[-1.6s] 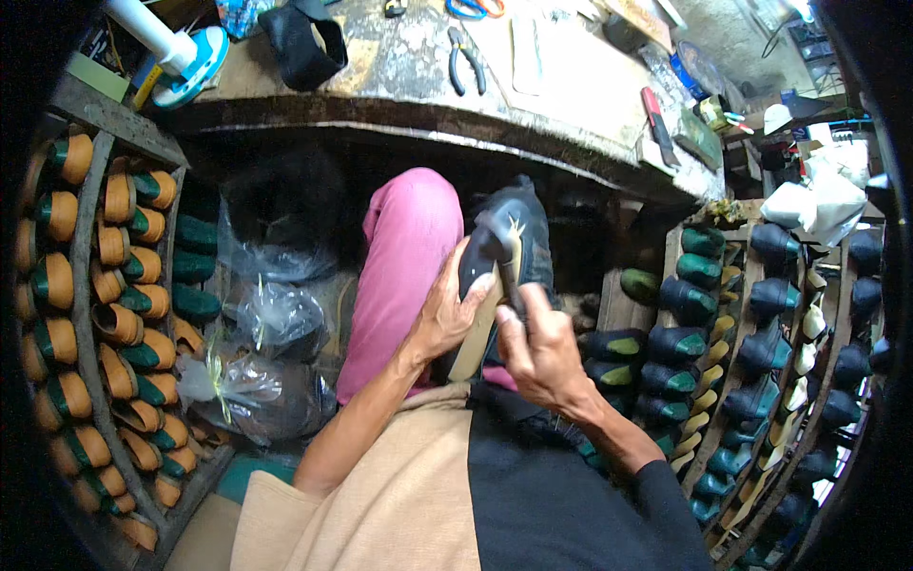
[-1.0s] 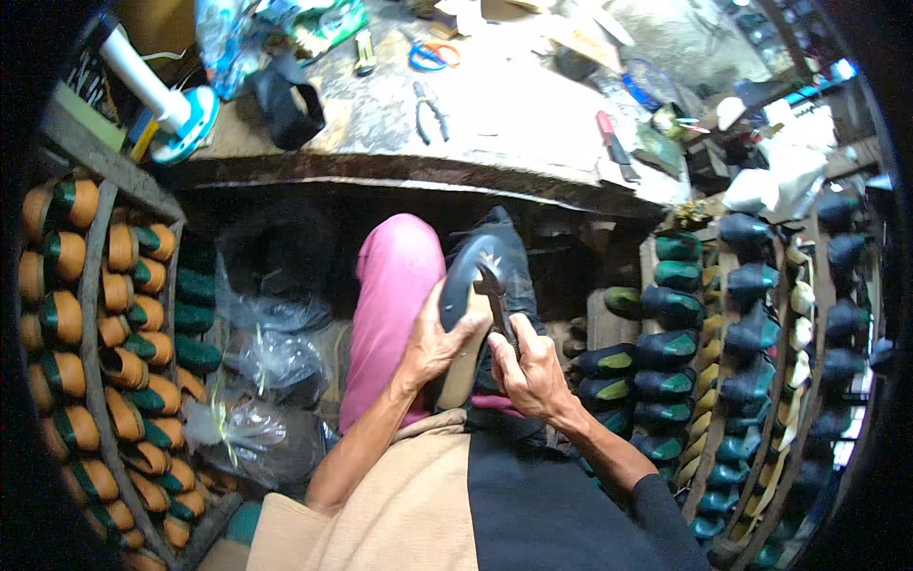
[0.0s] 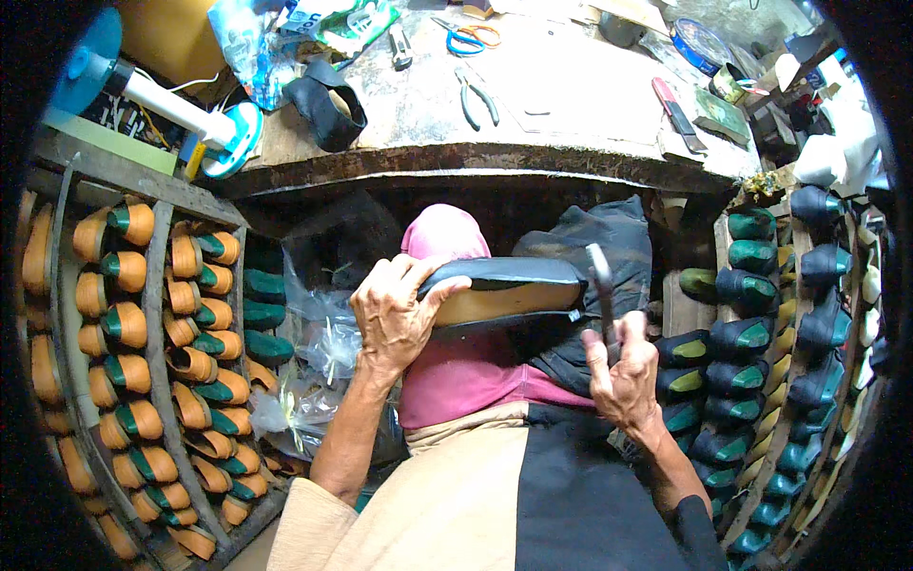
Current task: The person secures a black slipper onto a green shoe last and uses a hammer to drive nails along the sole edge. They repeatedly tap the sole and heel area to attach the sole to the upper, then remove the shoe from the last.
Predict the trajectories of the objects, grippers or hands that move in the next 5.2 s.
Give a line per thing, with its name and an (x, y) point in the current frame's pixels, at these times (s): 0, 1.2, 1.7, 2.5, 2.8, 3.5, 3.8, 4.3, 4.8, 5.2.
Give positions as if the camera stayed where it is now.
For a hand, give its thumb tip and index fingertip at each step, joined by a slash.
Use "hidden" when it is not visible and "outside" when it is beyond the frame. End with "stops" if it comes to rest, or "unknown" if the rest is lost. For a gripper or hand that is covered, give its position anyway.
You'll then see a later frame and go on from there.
black loafer on a green last: (488, 293) (505, 291) (511, 289) (522, 272) (514, 274) (513, 282) (508, 280) (504, 287) (517, 283) (512, 285)
metal lasting pincers: (605, 297) (523, 333) (529, 330) (517, 314) (509, 314) (510, 328) (510, 324) (529, 303) (511, 305) (617, 104)
left hand: (463, 286)/(441, 264) (484, 315)/(458, 281) (494, 314)/(466, 283) (475, 300)/(473, 261) (475, 298)/(465, 265) (469, 314)/(462, 270) (495, 289)/(457, 284) (495, 297)/(455, 285) (494, 302)/(460, 280) (498, 304)/(460, 282)
right hand: (593, 336)/(610, 332) (521, 357)/(533, 377) (521, 354)/(530, 353) (505, 338)/(511, 337) (498, 336)/(502, 336) (508, 355)/(512, 355) (510, 350)/(509, 341) (519, 332)/(522, 336) (508, 325)/(508, 317) (608, 122)/(610, 121)

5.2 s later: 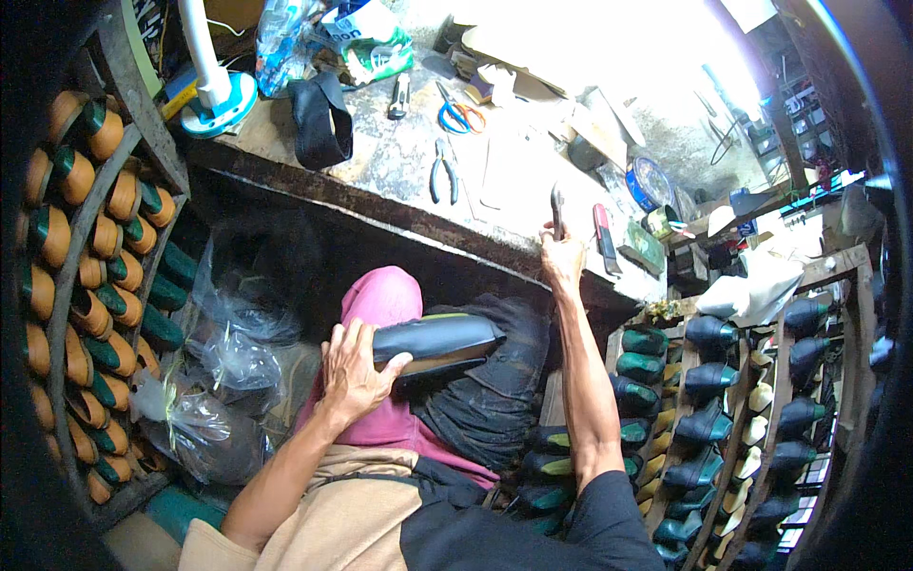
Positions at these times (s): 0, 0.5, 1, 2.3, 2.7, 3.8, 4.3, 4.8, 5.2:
black loafer on a green last: (421, 347) (426, 346) (416, 345) (423, 345) (430, 341) (436, 371) (433, 377) (427, 354) (422, 358)
metal lasting pincers: (558, 217) (540, 203) (440, 312) (445, 355) (440, 352) (566, 239) (568, 248) stops
left hand: (404, 360)/(373, 331) (411, 358)/(379, 330) (412, 360)/(385, 333) (408, 357)/(380, 329) (403, 359)/(378, 326) (445, 399)/(477, 346) (449, 330)/(438, 309) (417, 296)/(444, 309) (403, 296)/(438, 309)
right hand: (545, 230)/(546, 229) (544, 216)/(551, 209) (424, 345)/(432, 354) (430, 388)/(434, 389) (422, 380)/(424, 378) (552, 256)/(568, 243) (495, 197)/(503, 193) (510, 186)/(516, 177) (524, 351)/(517, 356)

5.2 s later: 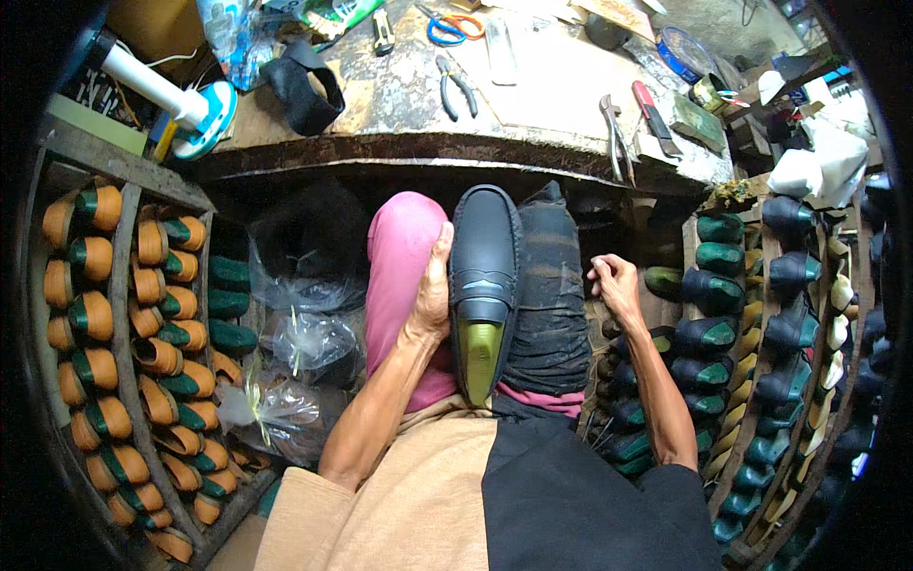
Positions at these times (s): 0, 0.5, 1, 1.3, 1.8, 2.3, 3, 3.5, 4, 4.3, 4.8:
black loafer on a green last: (484, 290) (503, 295) (494, 293) (495, 293) (489, 292) (475, 284) (484, 292) (500, 292) (504, 295) stops
cobbler's hammer with wooden handle: hidden hidden hidden hidden hidden hidden (581, 244) (599, 290) (592, 264) (599, 194) (547, 177)
left hand: (447, 228)/(490, 232) (464, 245)/(496, 242) (493, 284)/(484, 244) (495, 286)/(484, 244) (489, 280)/(483, 253) (456, 267)/(467, 267) (472, 276)/(479, 273) (506, 268)/(504, 254) (511, 275)/(505, 261) (519, 284)/(509, 262) (513, 284)/(505, 266)
right hand: (595, 257)/(590, 263) (533, 268)/(531, 246) (498, 284)/(528, 243) (511, 271)/(523, 241) (600, 221)/(593, 226) (548, 229)/(555, 238) (570, 241)/(577, 254) (585, 309)/(587, 313) (582, 283)/(584, 301) (612, 216)/(618, 240) (573, 195)/(600, 214)

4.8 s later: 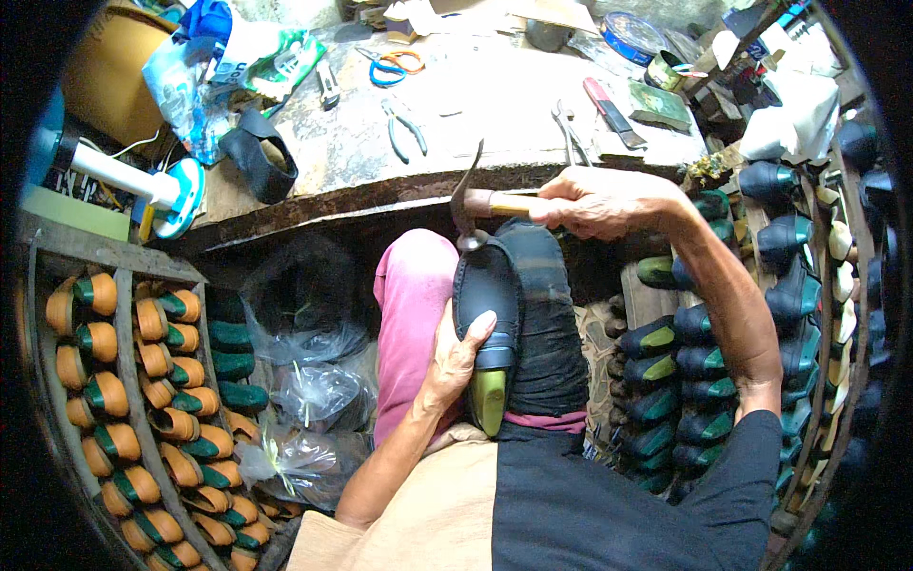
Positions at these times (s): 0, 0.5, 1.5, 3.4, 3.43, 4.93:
black loafer on a green last: (488, 331) (484, 327) (486, 319) (503, 304) (499, 304) (484, 319)
cobbler's hammer with wooden handle: (502, 204) (574, 301) (542, 311) (626, 313) (625, 313) (658, 255)
left hand: (490, 315)/(482, 296) (481, 293)/(470, 271) (519, 310)/(511, 251) (507, 356)/(513, 251) (499, 351)/(506, 254) (501, 337)/(479, 289)
right hand: (531, 218)/(564, 229) (558, 324)/(558, 299) (512, 317)/(522, 274) (604, 313)/(595, 331) (607, 313)/(598, 325) (653, 248)/(645, 274)

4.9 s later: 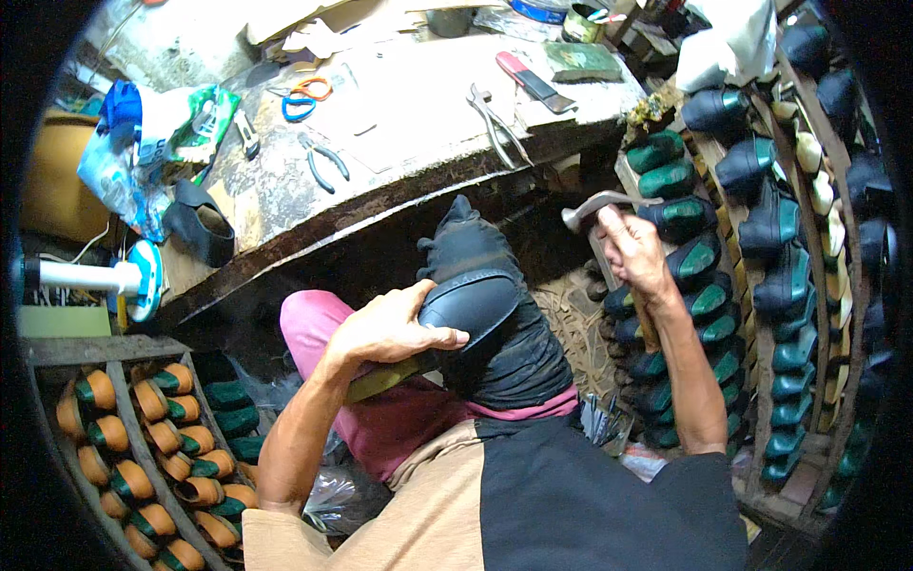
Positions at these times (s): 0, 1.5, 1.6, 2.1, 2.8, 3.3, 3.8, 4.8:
black loafer on a green last: (445, 325) (445, 339) (448, 333) (453, 326) (420, 331) (410, 315) (422, 291) (367, 353)
cobbler's hammer with wooden handle: (611, 217) (506, 182) (519, 169) (572, 208) (503, 243) (522, 250) (536, 227) (430, 337)
left hand: (463, 341)/(436, 296) (463, 349)/(444, 314) (460, 353)/(422, 312) (460, 334)/(417, 302) (416, 296)/(420, 297) (421, 263)/(416, 284) (444, 271)/(424, 241) (385, 396)/(348, 352)
right hand: (603, 211)/(602, 239) (481, 224)/(507, 218) (503, 189)/(525, 202) (536, 232)/(534, 248) (487, 260)/(485, 243) (512, 263)/(511, 242) (517, 248)/(513, 253) (420, 370)/(431, 350)

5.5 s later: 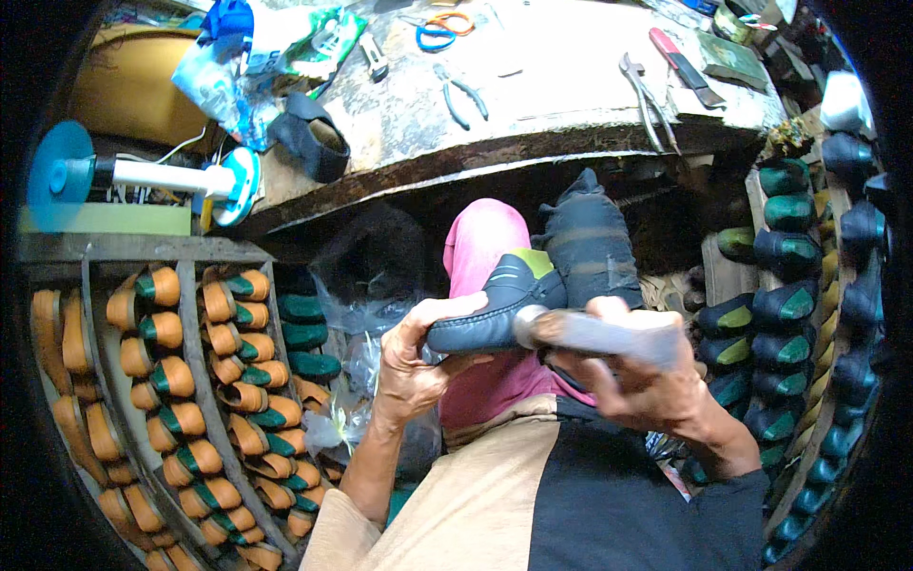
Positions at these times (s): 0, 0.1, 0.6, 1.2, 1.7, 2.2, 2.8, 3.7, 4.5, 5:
black loafer on a green last: (496, 305) (496, 307) (503, 305) (532, 312) (606, 301) (484, 281) (491, 302) (539, 275) (549, 311) (536, 412)
metal lasting pincers: (643, 97) (643, 97) (643, 97) (643, 97) (643, 97) (643, 97) (643, 97) (643, 97) (644, 94) (609, 227)
cobbler's hammer with wooden handle: (588, 335) (624, 317) (589, 335) (651, 291) (695, 262) (617, 155) (599, 257) hidden hidden hidden
left hand: (497, 359)/(477, 302) (497, 363)/(477, 304) (504, 361)/(485, 303) (554, 364)/(553, 305) (637, 329)/(636, 280) (487, 299)/(456, 246) (505, 335)/(462, 286) (557, 275)/(508, 224) (563, 308)/(533, 268) (546, 455)/(539, 403)
right hand: (565, 363)/(576, 339) (565, 364)/(565, 335) (562, 372)/(553, 347) (618, 338)/(615, 311) (687, 303)/(700, 259) (620, 211)/(603, 175) (588, 282)/(587, 271) (610, 184)/(613, 173) (644, 116)/(672, 106) (611, 239)/(622, 245)

